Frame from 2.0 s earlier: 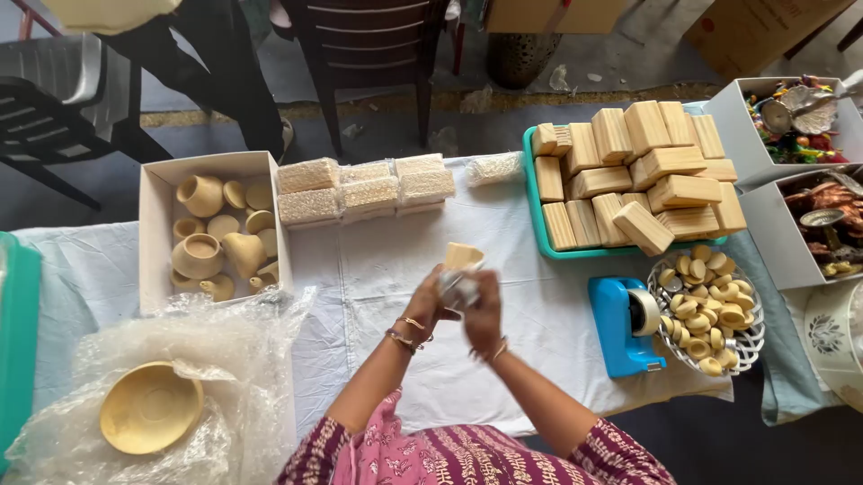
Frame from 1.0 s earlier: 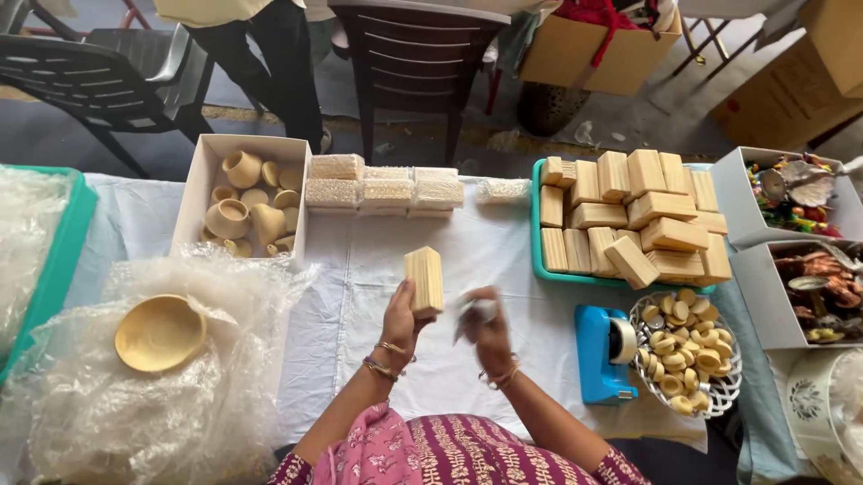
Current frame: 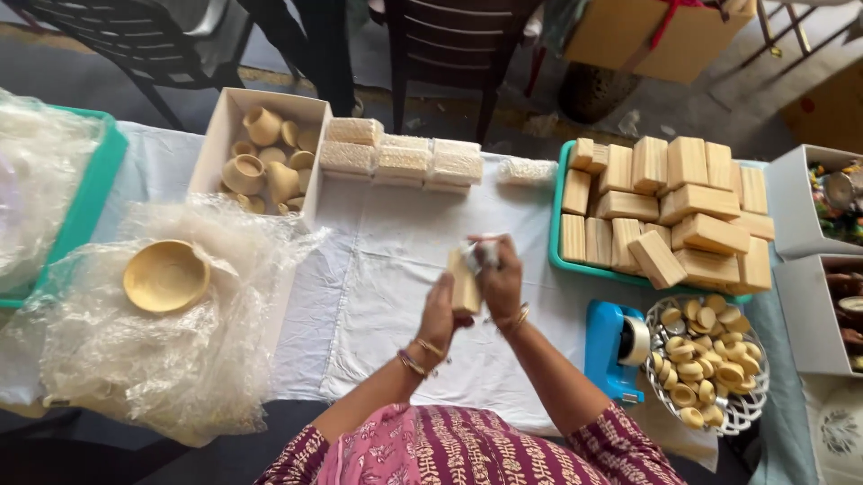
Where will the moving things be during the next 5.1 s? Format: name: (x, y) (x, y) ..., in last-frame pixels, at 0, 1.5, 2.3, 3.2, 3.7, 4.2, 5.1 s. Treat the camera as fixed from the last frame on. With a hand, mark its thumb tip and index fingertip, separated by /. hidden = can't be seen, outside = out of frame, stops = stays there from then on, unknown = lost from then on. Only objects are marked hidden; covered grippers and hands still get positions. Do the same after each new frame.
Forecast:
wooden box with swivel lid: (464, 284) (460, 291) (460, 275) (457, 277) (453, 279) (451, 272) (443, 268)
pale grey cloth: (481, 256) (472, 254) (497, 261) (475, 277) (463, 276) (454, 289) (468, 288)
left hand: (446, 273)/(463, 278) (443, 253)/(469, 273) (455, 254)/(469, 249) (437, 258)/(460, 246) (435, 259)/(462, 260) (426, 253)/(456, 265) (416, 243)/(435, 242)
right hand: (481, 249)/(471, 247) (472, 253)/(473, 248) (505, 250)/(499, 249) (493, 269)/(487, 263) (475, 274)/(474, 269) (459, 285)/(463, 278) (443, 311)/(452, 264)

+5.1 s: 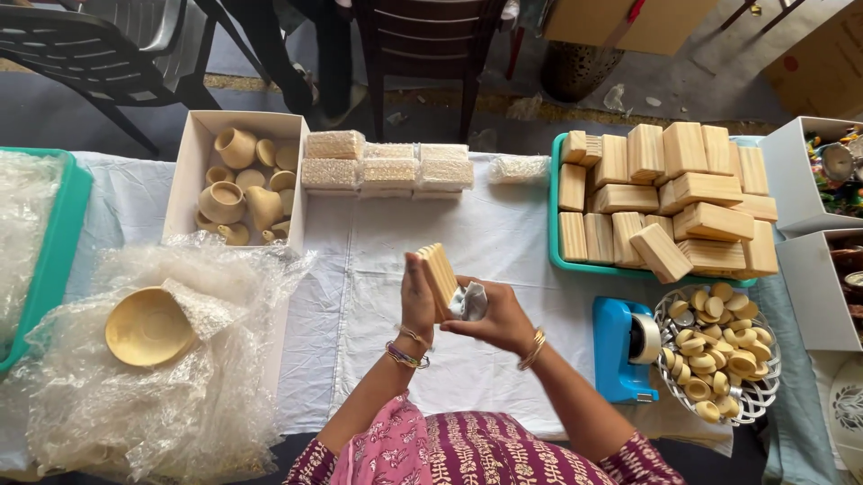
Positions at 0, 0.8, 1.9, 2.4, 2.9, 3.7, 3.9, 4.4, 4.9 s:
wooden box with swivel lid: (440, 282) (439, 297) (444, 266) (438, 267) (441, 279) (450, 285) (430, 262) (448, 292) (446, 261)
pale grey cloth: (468, 302) (466, 254) (457, 287) (453, 305) (512, 257) (483, 275) (470, 324) (494, 269) (490, 301)
left hand: (408, 260)/(429, 253) (391, 268)/(440, 261) (437, 262)/(443, 266) (433, 256)/(435, 255) (402, 253)/(433, 248) (402, 256)/(440, 243) (380, 237)/(414, 222) (432, 255)/(439, 242) (384, 264)/(401, 234)
right hand: (444, 329)/(449, 278) (454, 271)/(473, 239) (450, 292)/(447, 278) (452, 314)/(448, 298) (514, 251)/(510, 232) (491, 266)/(479, 279) (489, 296)/(468, 308) (494, 260)/(470, 230) (466, 292)/(486, 271)

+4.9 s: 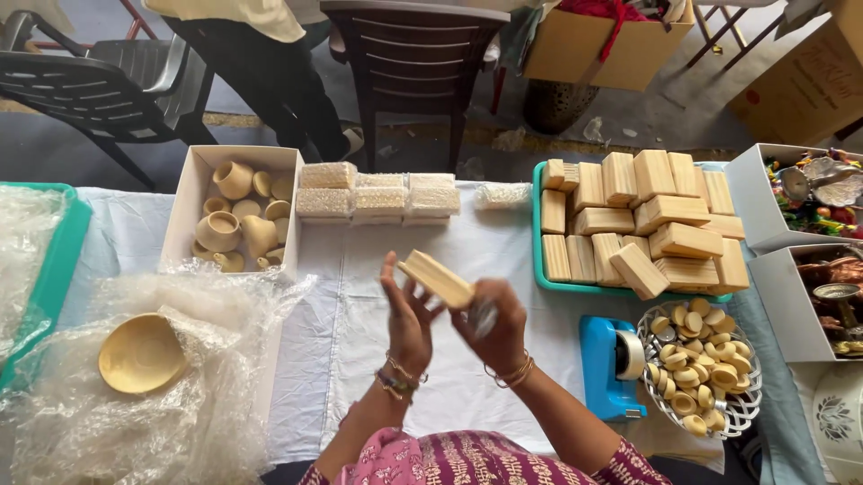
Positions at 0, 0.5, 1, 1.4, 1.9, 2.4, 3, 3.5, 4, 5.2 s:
wooden box with swivel lid: (437, 279) (436, 293) (457, 319) (433, 305) (447, 314) (398, 316) (431, 360) (420, 315) hidden (441, 299)
pale grey cloth: (480, 317) (433, 332) (448, 272) (477, 306) (453, 281) (415, 326) (436, 286) (432, 317) (430, 289) (559, 350)
left hand: (377, 283)/(393, 255) (402, 281)/(436, 266) (425, 289)/(454, 281) (409, 285)/(427, 275) (419, 294)/(443, 284) (378, 301)/(405, 288) (430, 328)/(436, 327) (411, 297)/(441, 300) (415, 293)/(437, 290) (431, 285)/(438, 290)
right hand: (456, 308)/(475, 287) (432, 349)/(422, 323) (454, 307)/(439, 279) (479, 310)/(467, 287) (468, 320)/(459, 288) (421, 357)/(425, 312) (454, 302)/(442, 295) (429, 345)/(439, 302) (422, 312)/(418, 273) (436, 325)/(443, 299)

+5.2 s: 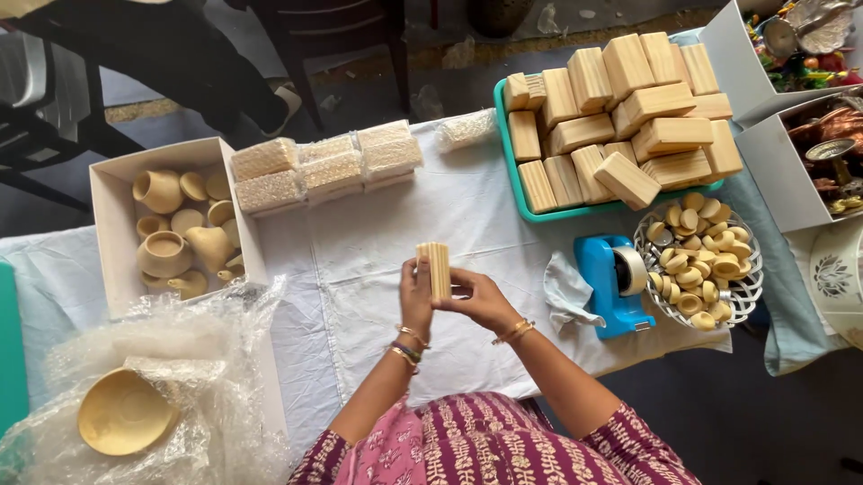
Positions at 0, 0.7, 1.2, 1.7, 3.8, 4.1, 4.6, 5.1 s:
wooden box with swivel lid: (434, 272) (436, 275) (416, 282) (419, 274) (420, 279) (414, 281) (418, 279) (411, 281)
small round wooden cup: hidden hidden hidden hidden (454, 281) (426, 277) (428, 276) hidden
left hand: (420, 260)/(428, 261) (425, 261)/(431, 271) (404, 289)/(384, 282) (412, 295)/(405, 260) (419, 300)/(405, 264) (412, 298)/(400, 254) (414, 298)/(404, 260) (421, 303)/(387, 244)
right hand: (435, 305)/(436, 271) (436, 291)/(451, 237) (456, 247)/(435, 228) (685, 235)/(694, 226) (461, 283)/(467, 269) (424, 276)/(427, 271) (464, 248)/(480, 238) (421, 236)/(410, 198)

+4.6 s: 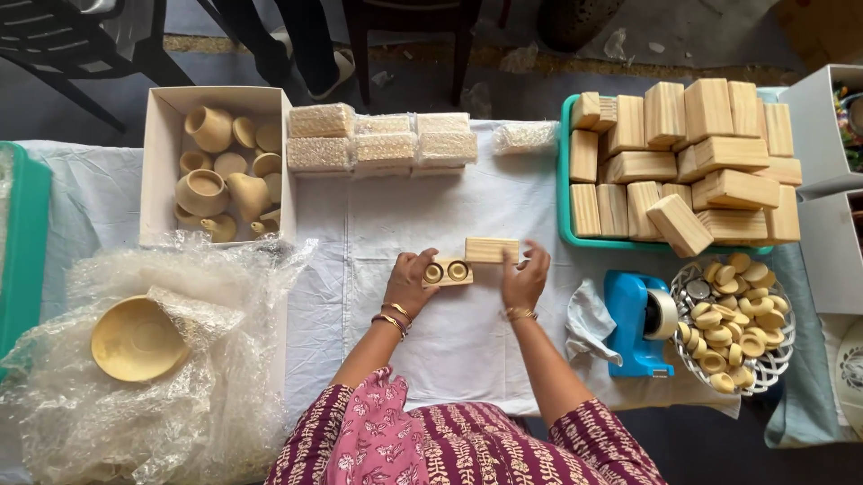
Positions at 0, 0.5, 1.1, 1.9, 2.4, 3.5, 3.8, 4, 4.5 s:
shallow wooden bowl: (139, 338) (139, 338) (139, 338) (139, 338) (94, 336) (135, 344) stops
clear bubble wrap sheet: hidden hidden hidden hidden (188, 325) (436, 266) (474, 247) (463, 286) (428, 245)
left hand: (438, 289)/(437, 250) (444, 297)/(424, 231) (440, 289)/(425, 243) (306, 285)/(278, 258) (159, 339)/(80, 330) (401, 272)/(399, 256) (400, 264)/(382, 235) (452, 284)/(411, 214) (351, 246)/(350, 247)
right hand: (499, 251)/(517, 244) (457, 230)/(456, 189) (449, 280)/(435, 243) (380, 301)/(374, 269) (209, 374)/(189, 335) (457, 261)/(449, 275) (518, 249)/(501, 243) (478, 267)/(470, 276) (518, 237)/(512, 232)

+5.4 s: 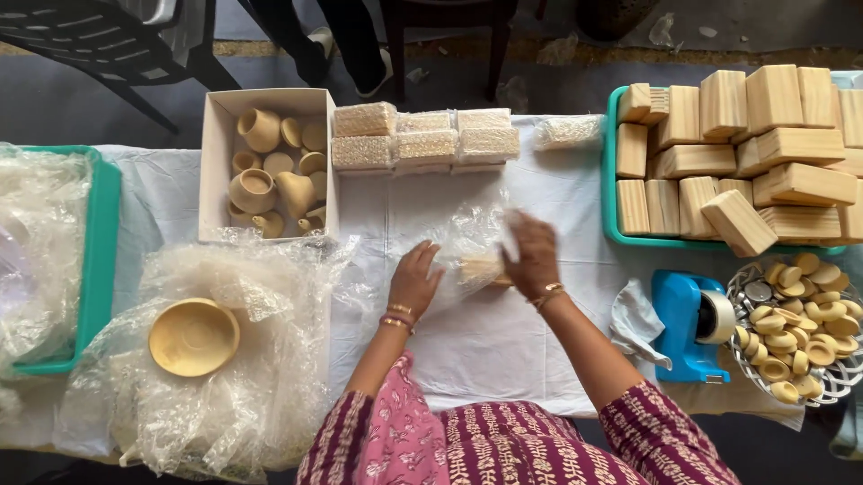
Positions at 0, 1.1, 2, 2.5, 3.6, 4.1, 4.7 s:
wooden box with swivel lid: (484, 271) (484, 271) hidden hidden (518, 271) (565, 284) (565, 284)
clear bubble wrap sheet: (438, 249) (448, 220) (399, 243) (440, 264) (409, 232) (474, 255) (430, 253)
left hand: (436, 271)/(434, 245) (415, 223)/(415, 226) (325, 269)/(331, 268) (371, 306)/(368, 307) (456, 279)/(471, 265) (464, 316)/(466, 299) (428, 300)/(411, 268)
right hand: (498, 249)/(501, 220) (526, 240)/(539, 216) (491, 238)/(486, 245) (514, 230)/(511, 229) (520, 295)/(532, 266) (476, 307)/(469, 278) (475, 293)/(455, 266)

